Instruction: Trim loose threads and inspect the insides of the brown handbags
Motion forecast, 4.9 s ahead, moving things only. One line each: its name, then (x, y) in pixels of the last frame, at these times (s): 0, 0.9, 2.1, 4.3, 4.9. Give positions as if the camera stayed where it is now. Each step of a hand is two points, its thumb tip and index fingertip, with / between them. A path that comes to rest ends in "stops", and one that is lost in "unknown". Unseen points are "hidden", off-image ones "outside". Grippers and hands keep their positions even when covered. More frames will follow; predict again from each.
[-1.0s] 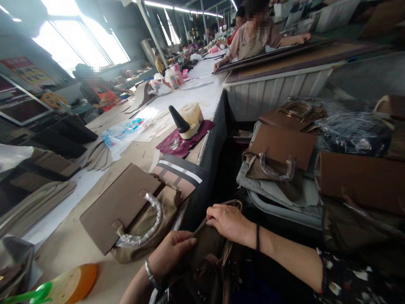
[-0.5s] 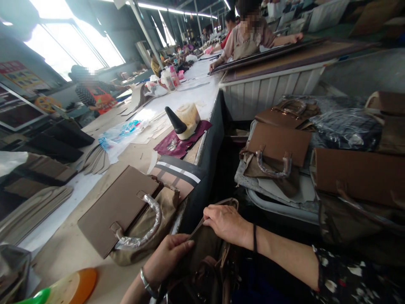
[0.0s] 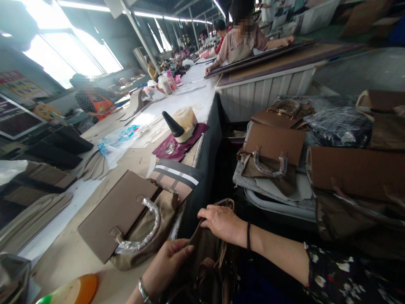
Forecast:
brown handbag with olive fabric lining: (206, 260) (210, 263) (210, 263) (218, 256) (228, 273)
left hand: (194, 252)/(198, 261) (202, 241)/(204, 245) (201, 247)/(205, 247) (195, 232)/(204, 227) (182, 251)/(194, 240)
right hand: (199, 229)/(196, 222) (209, 230)/(210, 228) (201, 225)/(199, 218) (236, 227)/(226, 224) (236, 255)/(234, 256)

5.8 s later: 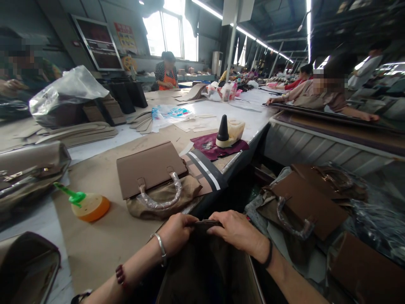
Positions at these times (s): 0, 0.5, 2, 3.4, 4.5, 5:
brown handbag with olive fabric lining: (208, 267) (209, 265) (225, 259) (229, 266) (283, 287) (267, 251)
left hand: (192, 232)/(200, 235) (196, 232)/(203, 234) (213, 225)/(213, 227) (206, 225)/(206, 230) (224, 218)/(220, 196) (219, 271)/(220, 259)
right hand: (207, 234)/(206, 229) (203, 230)/(208, 228) (221, 228)/(217, 226) (223, 230)/(223, 236) unknown

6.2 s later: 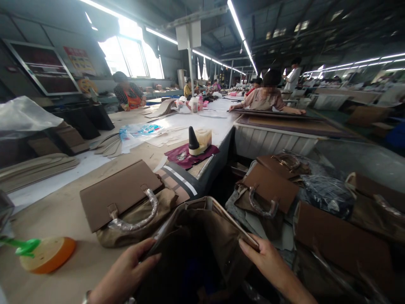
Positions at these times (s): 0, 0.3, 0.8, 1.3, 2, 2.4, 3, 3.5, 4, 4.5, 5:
brown handbag with olive fabric lining: (199, 258) (203, 269) (214, 266) (215, 264) (216, 259) (216, 261) (214, 260) (214, 259) (218, 257) stops
left hand: (163, 258)/(164, 256) (150, 277)/(155, 263) (194, 256)/(201, 239) (197, 256)/(200, 263) (207, 235)/(205, 239) (207, 233)/(204, 241) (207, 229)/(205, 239) (210, 228)/(212, 231) (215, 228)/(217, 229) stops
right hand: (234, 243)/(230, 244) (241, 269)/(243, 278) (240, 269)/(237, 277) (242, 262)/(233, 264) (234, 256)/(224, 252) (235, 253)/(224, 251) (229, 253)/(227, 258) (229, 245)/(224, 252) (232, 242)/(224, 245) (225, 244)/(221, 244) (229, 243)/(222, 243)

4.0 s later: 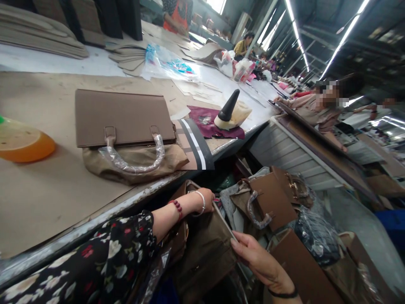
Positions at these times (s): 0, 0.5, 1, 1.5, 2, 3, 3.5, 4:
brown handbag with olive fabric lining: (201, 243) (199, 242) (200, 244) (200, 240) (196, 237) (199, 239) (202, 240) (200, 235)
left hand: (209, 214)/(209, 215) (209, 212)/(209, 213) (210, 213)/(210, 215) (210, 212)/(208, 214) (200, 210)/(194, 209) (205, 205)/(198, 205) (205, 202)/(199, 205) (204, 200)/(198, 204)
right hand: (228, 244)/(214, 238) (217, 239)/(209, 232) (221, 240)/(211, 232) (215, 227)/(208, 233) (217, 234)/(208, 240) (218, 236)/(206, 236) (214, 227)/(211, 236) (208, 216)/(214, 228)

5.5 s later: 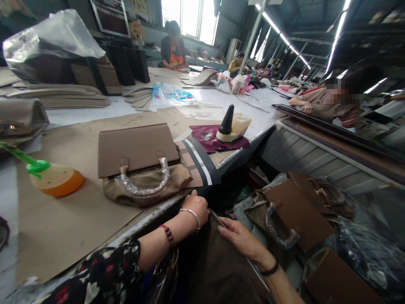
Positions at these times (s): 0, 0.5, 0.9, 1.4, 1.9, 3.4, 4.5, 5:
brown handbag with olive fabric lining: (209, 260) (209, 259) (208, 259) (208, 258) (210, 260) (188, 298) (177, 266) (176, 268)
left hand: (206, 213)/(200, 217) (206, 214)/(200, 218) (207, 214)/(200, 217) (205, 212)/(199, 216) (200, 253)/(206, 231) (171, 257)/(168, 255) (163, 252)/(165, 252) (164, 250)/(168, 248)
right hand: (216, 232)/(205, 224) (216, 231)/(205, 223) (215, 232)/(204, 225) (207, 223)/(217, 235) (212, 223)/(220, 237) outside (187, 293)/(187, 298) (188, 260)/(187, 265)

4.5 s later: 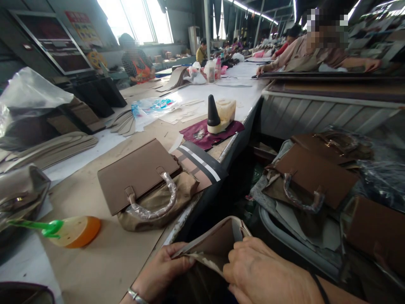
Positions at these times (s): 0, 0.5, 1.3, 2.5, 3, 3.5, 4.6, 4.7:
brown handbag with olive fabric lining: (212, 270) (212, 273) (218, 268) (214, 271) (218, 278) (223, 291) (225, 285) (225, 284)
left hand: (194, 263)/(196, 261) (194, 261)/(198, 256) (195, 256)/(200, 253) (196, 254)/(199, 251) (200, 258)/(204, 256) (197, 265)/(205, 256) (206, 263)/(208, 260) (206, 262)/(208, 260)
right hand: (230, 293)/(232, 297) (220, 261)/(222, 266) (215, 237)/(218, 242) (213, 233)/(217, 234) (219, 235)/(208, 225) (223, 244)/(211, 230) (225, 242)/(219, 239) (225, 242)/(218, 239)

